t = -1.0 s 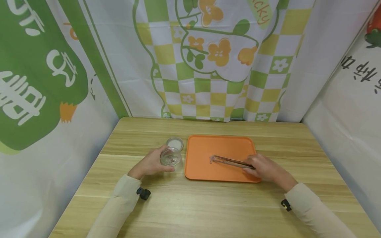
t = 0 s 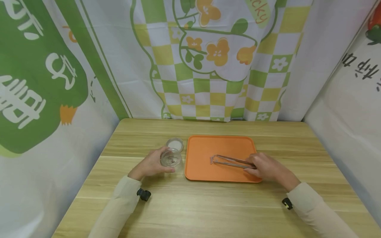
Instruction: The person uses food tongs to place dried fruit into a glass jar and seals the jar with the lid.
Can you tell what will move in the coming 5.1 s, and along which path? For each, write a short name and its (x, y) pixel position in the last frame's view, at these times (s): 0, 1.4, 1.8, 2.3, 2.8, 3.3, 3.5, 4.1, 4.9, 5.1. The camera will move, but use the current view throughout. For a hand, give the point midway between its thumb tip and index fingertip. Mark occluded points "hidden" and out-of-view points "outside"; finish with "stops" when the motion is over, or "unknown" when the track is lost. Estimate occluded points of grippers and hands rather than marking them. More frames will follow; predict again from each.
metal food tongs: (239, 163) (243, 165) (243, 164) (239, 160) (229, 158) (214, 155) (208, 154) (197, 154) (215, 151) (220, 153)
small dried fruit piece: (215, 161) (218, 162) (218, 161) (213, 157) (203, 155) (187, 154) (181, 153) hidden hidden hidden
right hand: (241, 170) (243, 171) (242, 169) (240, 166) (230, 163) (217, 160) (211, 159) (201, 158) (216, 156) (222, 158)

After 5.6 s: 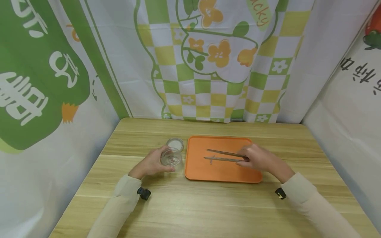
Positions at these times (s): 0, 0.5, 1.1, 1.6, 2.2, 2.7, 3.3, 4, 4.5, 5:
metal food tongs: (232, 157) (237, 160) (238, 160) (237, 160) (239, 161) (240, 161) (240, 161) (233, 157) (223, 154) (212, 152)
small dried fruit piece: (214, 157) (214, 157) (214, 157) (214, 157) (214, 157) (216, 158) (215, 158) (207, 154) (197, 151) (186, 150)
right hand: (232, 163) (240, 166) (240, 166) (238, 166) (238, 166) (240, 167) (240, 167) (233, 163) (223, 159) (213, 156)

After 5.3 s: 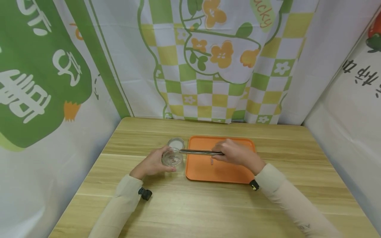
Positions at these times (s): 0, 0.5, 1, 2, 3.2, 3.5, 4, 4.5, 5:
metal food tongs: (207, 153) (199, 153) (202, 152) (224, 157) (236, 164) (236, 164) (237, 164) stops
small dried fruit piece: (180, 151) (173, 153) hidden hidden hidden hidden hidden hidden hidden
right hand: (208, 158) (202, 158) (204, 158) (226, 162) (236, 170) stops

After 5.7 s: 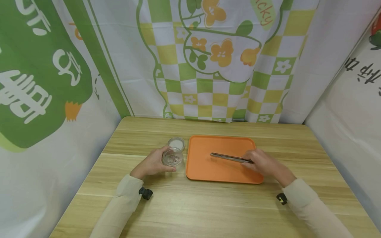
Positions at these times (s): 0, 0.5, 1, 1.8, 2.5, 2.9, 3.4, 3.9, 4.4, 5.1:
metal food tongs: (236, 159) (229, 154) (217, 151) (198, 152) (210, 151) (226, 152) (247, 151) (267, 150) (280, 154) (286, 158)
small dried fruit strip: (213, 155) (205, 150) (193, 149) (173, 153) hidden hidden hidden hidden hidden hidden
right hand: (236, 164) (230, 160) (218, 157) (200, 158) (212, 157) (227, 158) (246, 159) (264, 160) (273, 161) (282, 166)

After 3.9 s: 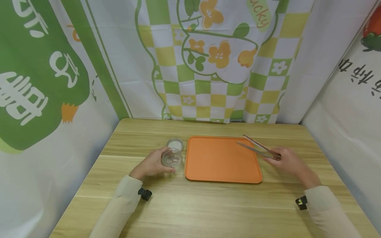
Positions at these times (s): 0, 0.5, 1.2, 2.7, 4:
metal food tongs: (264, 150) (277, 153) (283, 158) (286, 162) (286, 164)
right hand: (262, 160) (271, 160) (279, 166) (277, 168) (225, 149)

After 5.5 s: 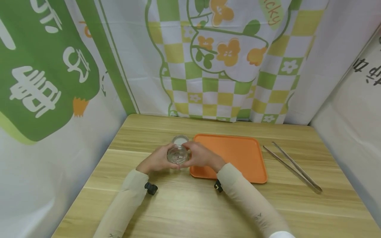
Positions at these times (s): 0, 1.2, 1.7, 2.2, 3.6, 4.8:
round jar lid with white liner: (180, 141) (180, 141) (180, 141) (180, 141) (179, 140) (162, 142)
left hand: (176, 156) (168, 153) (161, 143) (168, 139) (174, 140) (159, 142)

